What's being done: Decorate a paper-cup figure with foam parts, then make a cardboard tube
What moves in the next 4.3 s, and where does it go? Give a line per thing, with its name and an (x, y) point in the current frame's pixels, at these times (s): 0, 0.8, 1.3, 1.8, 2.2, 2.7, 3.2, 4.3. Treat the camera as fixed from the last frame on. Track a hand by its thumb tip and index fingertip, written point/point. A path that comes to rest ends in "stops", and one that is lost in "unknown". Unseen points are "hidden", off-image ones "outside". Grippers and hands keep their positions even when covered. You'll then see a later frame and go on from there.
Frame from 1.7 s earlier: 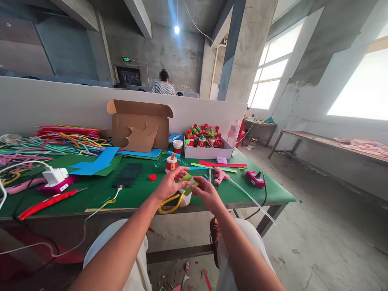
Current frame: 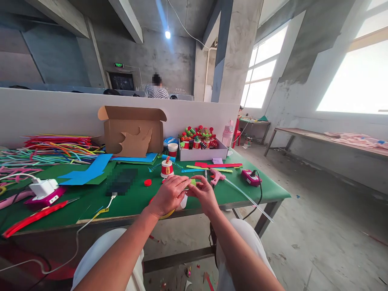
green paper-covered cardboard tube: (191, 184) (186, 187) (182, 186) (184, 187) (185, 186) (240, 161) (346, 164) (206, 172)
pink hot glue gun: (217, 175) (217, 175) (217, 175) (217, 175) (217, 175) (217, 175) (217, 176) (188, 183)
left hand: (185, 188)/(194, 181) (186, 190)/(190, 182) (189, 190)/(190, 183) (188, 188)/(188, 183) (187, 186)/(188, 180) (206, 183)/(209, 179) (216, 185)/(215, 172) (195, 192)/(193, 187)
right hand: (188, 183)/(191, 179) (188, 190)/(191, 183) (188, 189)/(190, 186) (187, 192)/(189, 183) (188, 188)/(190, 183) (244, 167)/(246, 165) (345, 179)/(352, 178) (206, 177)/(211, 173)

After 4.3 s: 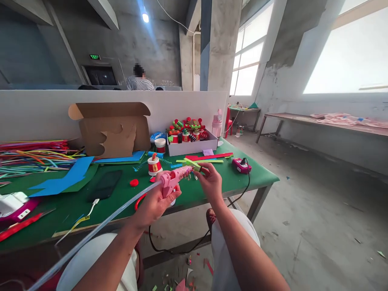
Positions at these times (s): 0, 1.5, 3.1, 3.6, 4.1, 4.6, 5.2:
left hand: (180, 188)/(179, 182) (183, 190)/(179, 192) unknown

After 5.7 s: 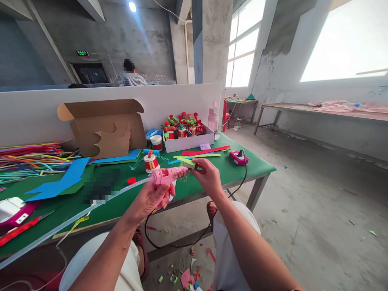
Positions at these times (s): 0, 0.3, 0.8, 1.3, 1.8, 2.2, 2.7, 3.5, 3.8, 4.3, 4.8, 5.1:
green paper-covered cardboard tube: (188, 163) (189, 164) (190, 163) (190, 164) (190, 163) (190, 163) (198, 156) (239, 144) (179, 165) (144, 190) (147, 194) (148, 193)
pink hot glue gun: (167, 177) (170, 178) (170, 178) (171, 178) (165, 175) (165, 176) (166, 169) (204, 164) (209, 164) stops
left hand: (170, 182)/(173, 191) (174, 184)/(176, 185) (175, 186)/(174, 193) (177, 185)/(170, 201) (171, 183)/(172, 182) (173, 182)/(173, 177) (171, 175)/(167, 167) (208, 167)/(207, 162) (158, 169)/(162, 169) (131, 187)/(137, 181) (139, 189)/(147, 190) (141, 188)/(152, 189)
right hand: (191, 171)/(191, 163) (191, 170)/(192, 163) (191, 169)/(193, 162) (191, 170)/(193, 162) (190, 169)/(193, 162) (189, 169)/(193, 162) (201, 162)/(206, 157) (244, 156)/(248, 150) (182, 173)/(187, 164) (146, 197)/(150, 185) (149, 199)/(152, 189) (149, 198)/(154, 189)

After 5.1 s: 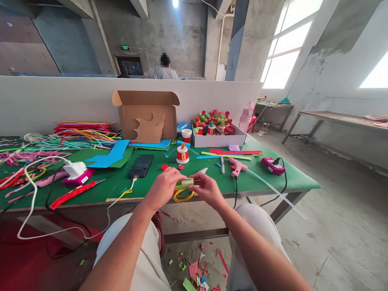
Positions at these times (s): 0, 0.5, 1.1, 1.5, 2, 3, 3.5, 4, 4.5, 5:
green paper-covered cardboard tube: (185, 183) (185, 186) (199, 165) (192, 167) (196, 173) (202, 170) (196, 176) (199, 176) (202, 175) (204, 173)
left hand: (180, 177)/(188, 180) (179, 180)/(191, 183) (189, 169)/(189, 168) (191, 165)/(191, 161) (195, 169)/(195, 163) (189, 171)/(193, 163) (187, 171)/(191, 172) (189, 174)/(195, 176) (189, 179)/(199, 176) (195, 179)/(202, 172)
right hand: (187, 188)/(190, 180) (188, 187)/(188, 179) (200, 170)/(206, 167) (196, 174)/(198, 174) (196, 178)/(200, 168) (201, 174)/(200, 173) (196, 179)/(195, 177) (198, 177)/(197, 177) (201, 176)/(199, 175) (205, 173)/(202, 172)

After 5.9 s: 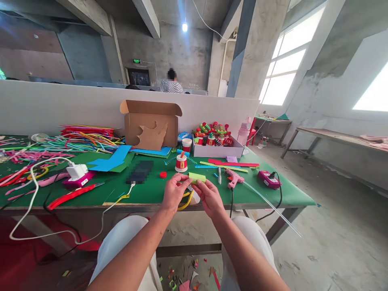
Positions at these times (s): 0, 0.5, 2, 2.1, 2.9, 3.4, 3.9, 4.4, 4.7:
green paper-covered cardboard tube: (196, 178) (206, 174) (199, 178) (196, 180) (199, 179) (195, 180) (197, 180) (191, 178) (193, 180)
left hand: (194, 178)/(191, 179) (166, 165)/(163, 176) (187, 174)/(189, 176) (187, 173)/(188, 172) (193, 178)/(193, 180) (194, 186)/(188, 178) (192, 178)/(189, 182) (185, 174)/(183, 177) (190, 178)/(189, 182)
right hand: (197, 180)/(195, 177) (209, 175)/(208, 174) (200, 180)/(197, 178) (197, 183)/(195, 182) (199, 180)/(196, 176) (203, 178)/(202, 180) (199, 181)/(196, 179) (199, 179)/(198, 178) (203, 176)/(204, 176)

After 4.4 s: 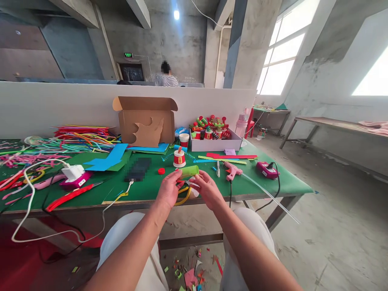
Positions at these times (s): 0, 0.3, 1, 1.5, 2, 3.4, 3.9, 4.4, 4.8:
green paper-covered cardboard tube: (189, 172) (191, 174) (203, 181) (201, 183) (224, 176) (212, 184) (211, 183) stops
scissors with red and yellow handles: (185, 191) (185, 191) (185, 191) (186, 190) (168, 191) (188, 199) stops
left hand: (182, 169)/(181, 173) (187, 173)/(187, 176) (183, 189)/(179, 191) (173, 193)/(181, 183) (176, 194)/(174, 184) (179, 202)/(187, 191) (178, 204)/(187, 192) stops
right hand: (197, 174)/(196, 172) (201, 170)/(202, 170) (203, 176)/(194, 171) (196, 193)/(192, 176) (217, 182)/(215, 174) (205, 193)/(206, 187) (205, 190)/(205, 184) (206, 186)/(205, 180) (208, 186)/(206, 179)

